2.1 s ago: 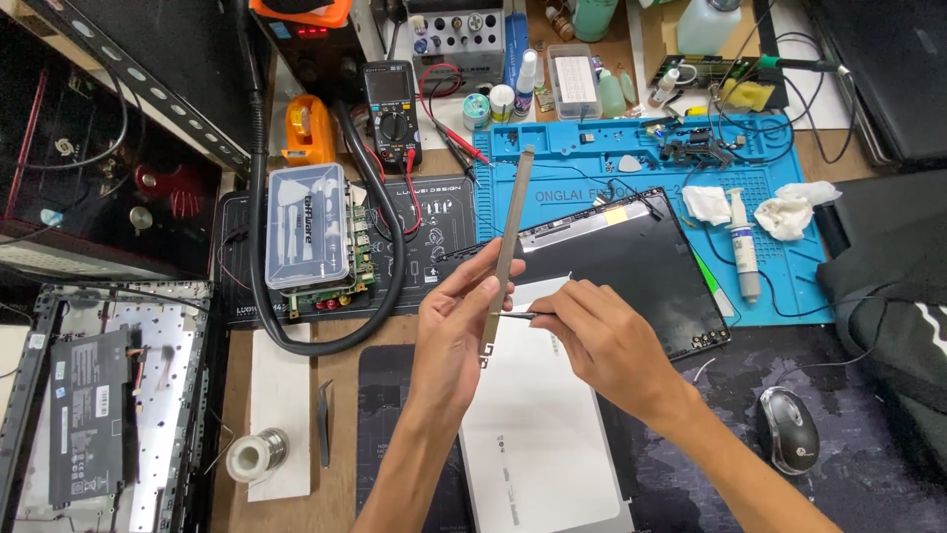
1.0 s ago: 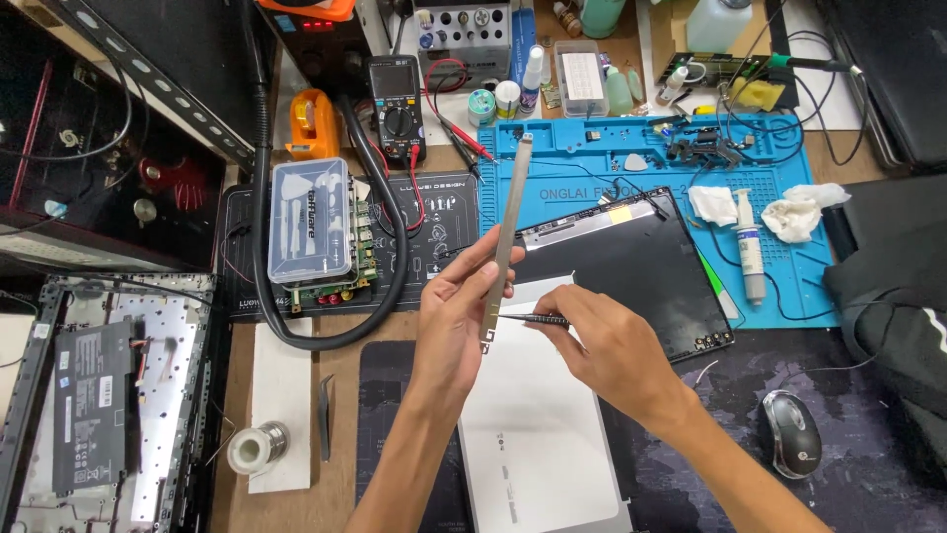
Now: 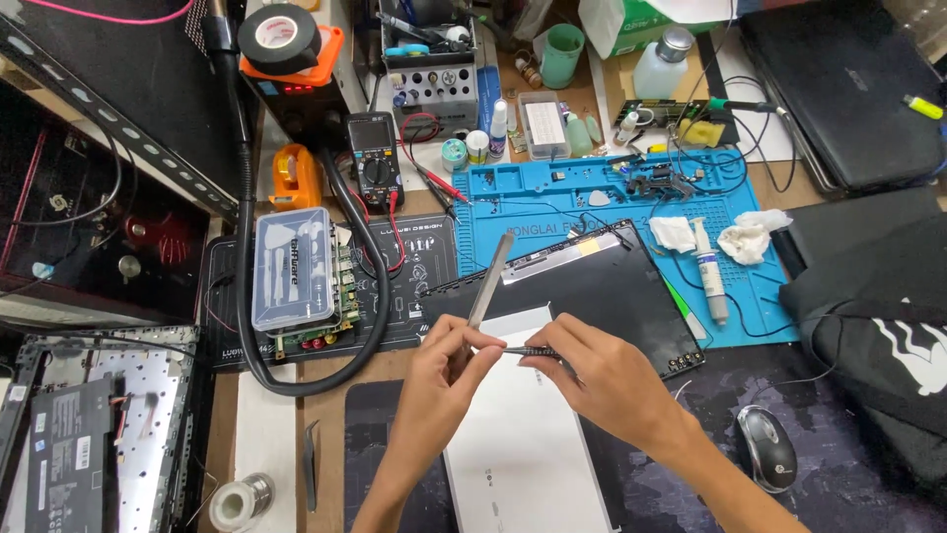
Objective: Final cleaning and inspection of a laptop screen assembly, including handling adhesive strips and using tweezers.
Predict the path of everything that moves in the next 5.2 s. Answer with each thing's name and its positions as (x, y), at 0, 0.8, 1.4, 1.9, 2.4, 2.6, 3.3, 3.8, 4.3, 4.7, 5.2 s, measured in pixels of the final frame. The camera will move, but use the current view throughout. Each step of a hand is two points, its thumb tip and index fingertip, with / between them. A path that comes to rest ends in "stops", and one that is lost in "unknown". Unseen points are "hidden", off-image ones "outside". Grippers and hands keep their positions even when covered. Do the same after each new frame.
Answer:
long thin metal bracket strip: (482, 301) (456, 311) (484, 323) (466, 277) (437, 223) (436, 221) (446, 226) stops
black tweezers: (536, 351) (586, 362) (544, 322) (564, 216) (529, 244) (512, 261) (504, 272) (501, 279) stops
left hand: (498, 347)/(508, 351) (485, 361)/(481, 369) (504, 326)/(519, 336) (470, 279)/(468, 252) (443, 225)/(439, 204) (443, 224)/(436, 201) (455, 230)/(448, 203) stops
right hand: (524, 368)/(534, 351) (571, 372)/(579, 358) (512, 335)/(519, 328) (531, 220)/(548, 228) (529, 252)/(517, 236) (516, 270)/(499, 259) (516, 277)/(491, 270) (514, 286)/(494, 281) (518, 288)/(493, 285) (512, 290)/(496, 285) (505, 293)/(493, 284)

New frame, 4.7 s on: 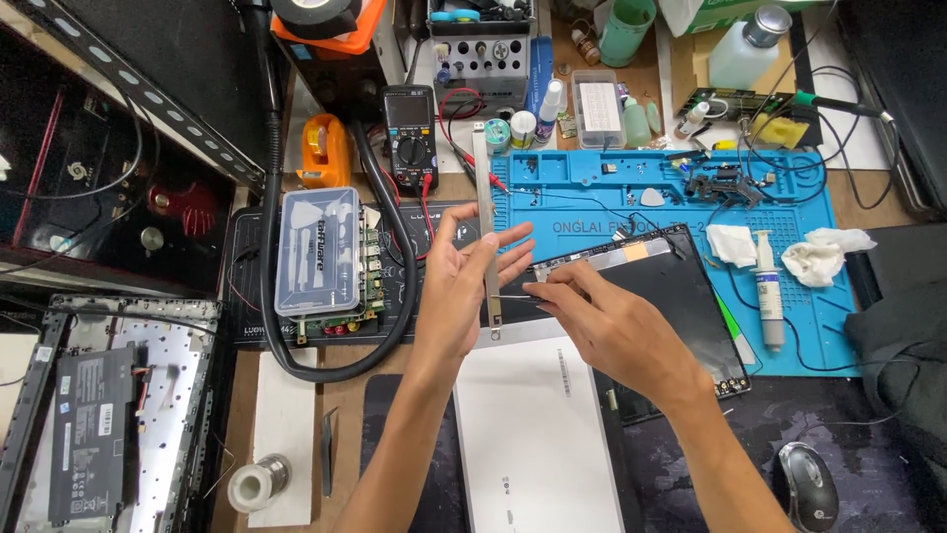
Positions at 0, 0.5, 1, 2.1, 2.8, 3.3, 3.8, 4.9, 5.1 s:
long thin metal bracket strip: (487, 231) (486, 230) (487, 230) (485, 230) (480, 227) (469, 229) (517, 248) (560, 291) (561, 313)
black tweezers: (540, 299) (541, 298) (543, 303) (539, 308) (533, 310) (561, 288) (583, 284) (615, 315) (610, 328)
left hand: (498, 236)/(491, 201) (496, 233)/(491, 199) (496, 235)/(491, 201) (493, 233)/(488, 200) (487, 231)/(480, 197) (495, 239)/(496, 213) (557, 288)/(544, 278) (586, 332)/(572, 334) (587, 352)/(574, 353)
right hand: (552, 303)/(534, 295) (544, 306)/(532, 294) (536, 311)/(533, 293) (536, 314)/(539, 305) (531, 318)/(531, 308) (562, 294)/(561, 286) (576, 294)/(574, 280) (614, 319)/(609, 318) (618, 331)/(609, 332)

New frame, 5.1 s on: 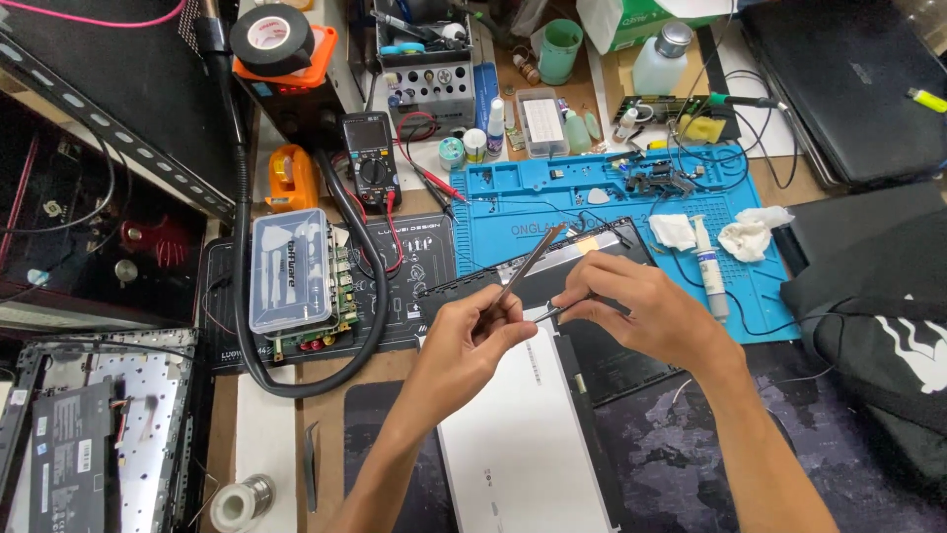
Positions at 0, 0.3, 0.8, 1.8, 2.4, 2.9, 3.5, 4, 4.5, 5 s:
long thin metal bracket strip: (506, 290) (416, 319) (520, 220) (602, 300) (603, 300) (591, 274) stops
black tweezers: (561, 308) (674, 248) (617, 251) (624, 317) (629, 309) (573, 325) (557, 319) (790, 271) (652, 304) (615, 299)
white-backed laptop LCD panel: (516, 441) (516, 441) (516, 441) (516, 441) (518, 444) (516, 443) (496, 442) (498, 306) (516, 292) (526, 365)
long thin metal bracket strip: hidden hidden hidden hidden outside outside outside (650, 278) (617, 178) (519, 236)
left hand: (537, 327)/(526, 330) (452, 348)/(437, 360) (522, 238)/(510, 248) (591, 295)/(585, 286) (445, 348)/(440, 337) (448, 346)/(431, 322) (481, 329)/(480, 334) (347, 304)/(355, 316) (404, 370)/(390, 350) (368, 379)/(353, 356)
right hand: (568, 310)/(560, 311) (665, 256)/(669, 246) (632, 254)/(618, 258) (591, 314)/(589, 306) (607, 311)/(617, 301) (553, 335)/(555, 322) (527, 327)/(526, 312) (758, 269)/(739, 271) (622, 280)/(624, 267) (582, 292)/(585, 296)

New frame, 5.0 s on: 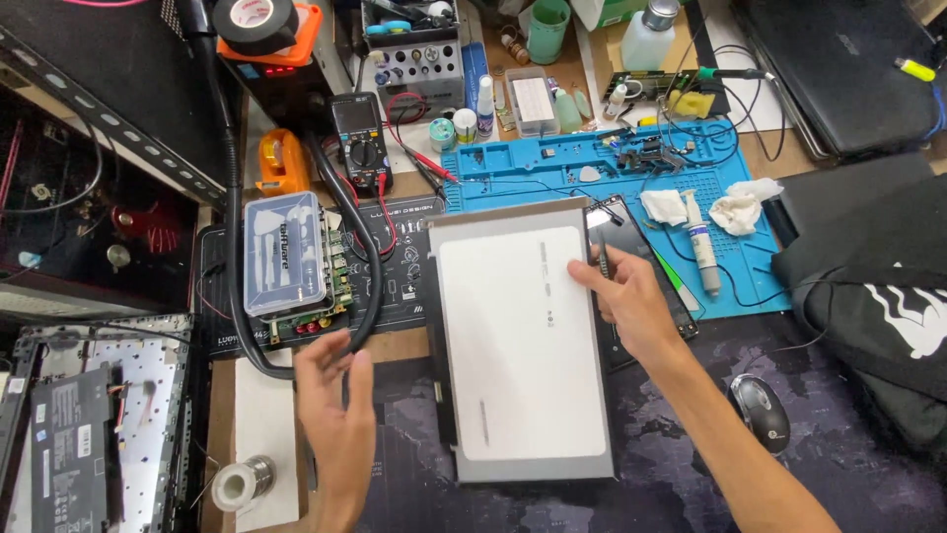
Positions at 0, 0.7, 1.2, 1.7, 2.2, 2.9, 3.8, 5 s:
black tweezers: (605, 271) (571, 291) (558, 259) (552, 257) (552, 257) (551, 260) (551, 260) (563, 259)
white-backed laptop LCD panel: (521, 343) (532, 398) stops
long thin metal bracket strip: (509, 212) (474, 288) (471, 290) (471, 289) (471, 289) (471, 291) (472, 291) (488, 279)
left hand: (361, 354)/(346, 333) (526, 275)/(515, 263) (523, 277)/(515, 265) (523, 276)/(518, 263) (524, 276)/(520, 264) (524, 277)/(520, 266) (526, 275)/(529, 256) (442, 300)/(420, 278)
right hand: (572, 265)/(575, 270) (545, 307)/(553, 301) (535, 277)/(539, 261) (536, 276)/(541, 265) (536, 277)/(543, 266) stops

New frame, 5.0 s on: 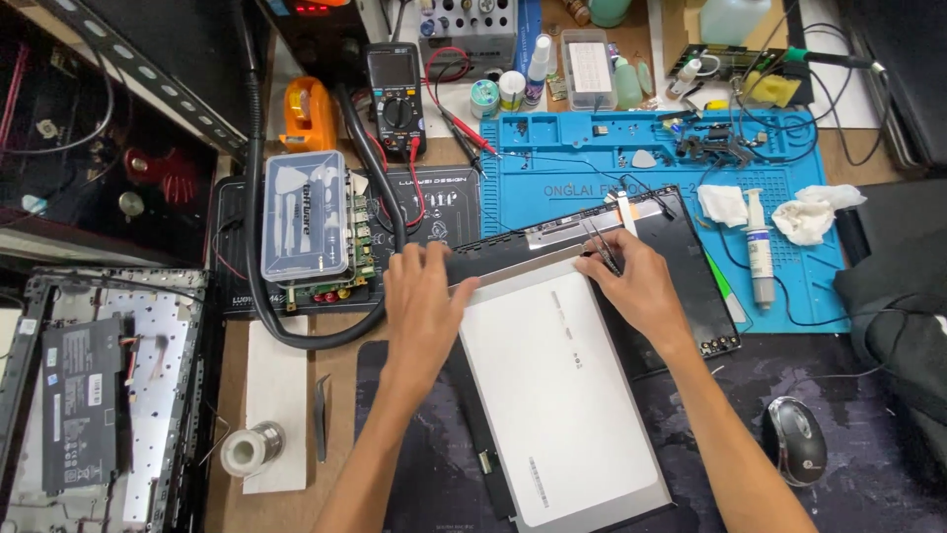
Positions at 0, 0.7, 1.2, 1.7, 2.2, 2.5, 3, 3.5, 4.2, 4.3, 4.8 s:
black tweezers: (607, 253) (487, 323) (480, 328) (475, 328) (474, 328) (473, 328) (474, 327) (475, 320) (448, 276) stops
long thin metal bracket strip: (522, 266) (506, 274) (505, 276) (505, 275) (507, 275) (506, 276) (506, 277) (505, 277) (500, 273) (500, 271) (456, 291)
left hand: (471, 284)/(450, 258) (463, 319)/(429, 304) (464, 319)/(428, 312) (465, 319)/(431, 311) (466, 318)/(430, 311) (465, 318)/(430, 313) (465, 318)/(430, 313) (464, 315)/(429, 311) stops
right hand: (580, 266)/(589, 251) (493, 336)/(482, 308) (494, 336)/(482, 313) (490, 333)/(477, 313) (489, 331)/(475, 312) (491, 332)/(476, 313) (489, 333)/(473, 316) (488, 329)/(472, 312) (474, 299)/(445, 284) (472, 301)/(447, 280) (465, 311)/(450, 282)

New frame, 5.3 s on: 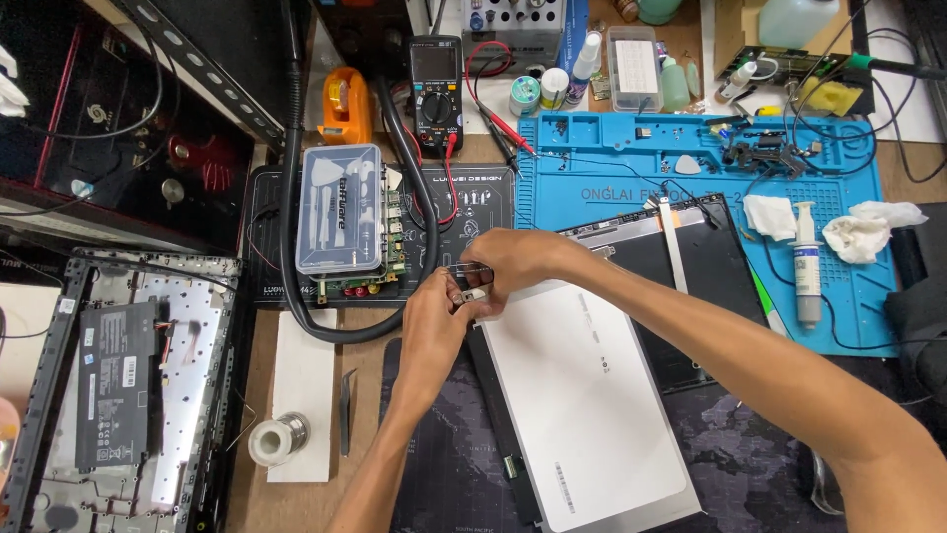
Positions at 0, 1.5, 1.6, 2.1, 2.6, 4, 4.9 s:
black tweezers: (472, 269) (467, 269) (467, 270) (496, 262) (488, 271) (514, 279) (549, 288)
long thin metal bracket strip: (479, 293) (476, 292) (476, 292) (493, 284) (489, 286) (535, 268) (544, 266)
left hand: (494, 308)/(457, 304) (491, 305)/(461, 305) (492, 300)/(461, 301) (483, 304)/(455, 304) (480, 300)/(458, 304) (503, 299)/(490, 281) (488, 288)/(488, 283)
right hand: (497, 316)/(483, 287) (497, 308)/(484, 287) (501, 302)/(482, 284) (508, 305)/(487, 282) (507, 303)/(488, 279) (521, 282)/(503, 277) (517, 290)/(500, 276)

